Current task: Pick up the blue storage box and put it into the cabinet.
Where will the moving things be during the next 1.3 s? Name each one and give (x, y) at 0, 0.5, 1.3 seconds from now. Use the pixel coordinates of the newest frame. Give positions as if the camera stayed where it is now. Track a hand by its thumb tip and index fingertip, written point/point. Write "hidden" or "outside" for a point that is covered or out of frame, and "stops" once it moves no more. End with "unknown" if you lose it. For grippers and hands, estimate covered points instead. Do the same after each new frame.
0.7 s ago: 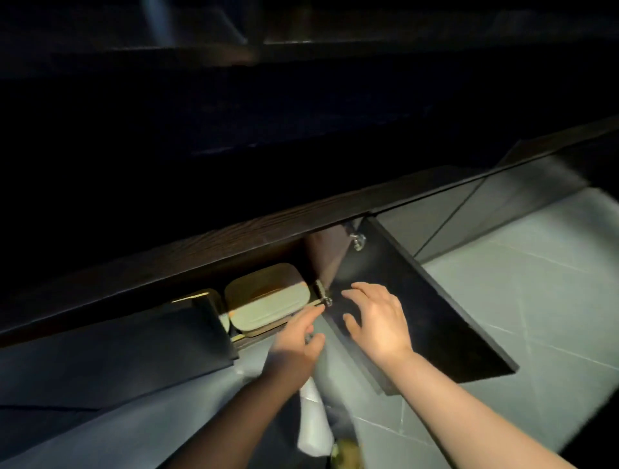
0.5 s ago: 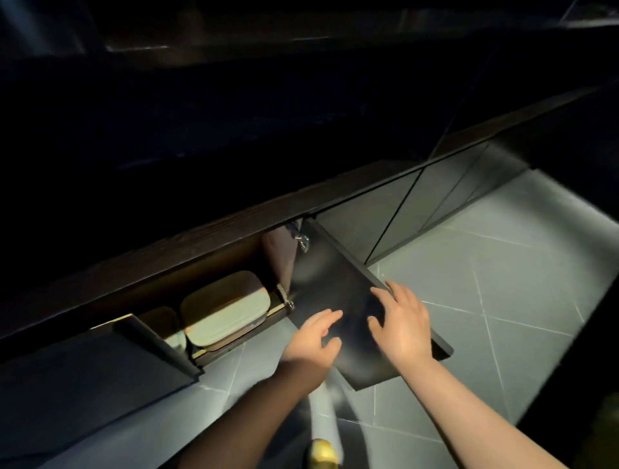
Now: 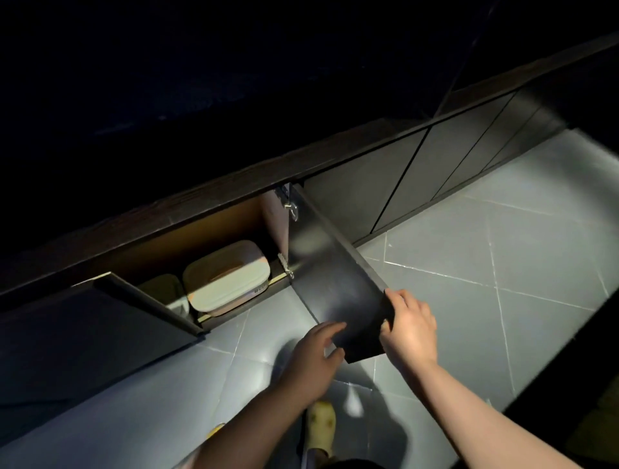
dark gray cabinet door with silver hinges: (339, 278) (235, 274) (179, 254)
dark gray cabinet door with gold edge pull: (87, 343) (87, 343) (33, 355)
left hand: (340, 347)/(346, 319) (217, 377)/(207, 342) (114, 319)/(120, 291)
right hand: (389, 324)/(388, 291) (225, 382)/(213, 343) (140, 313)/(126, 262)

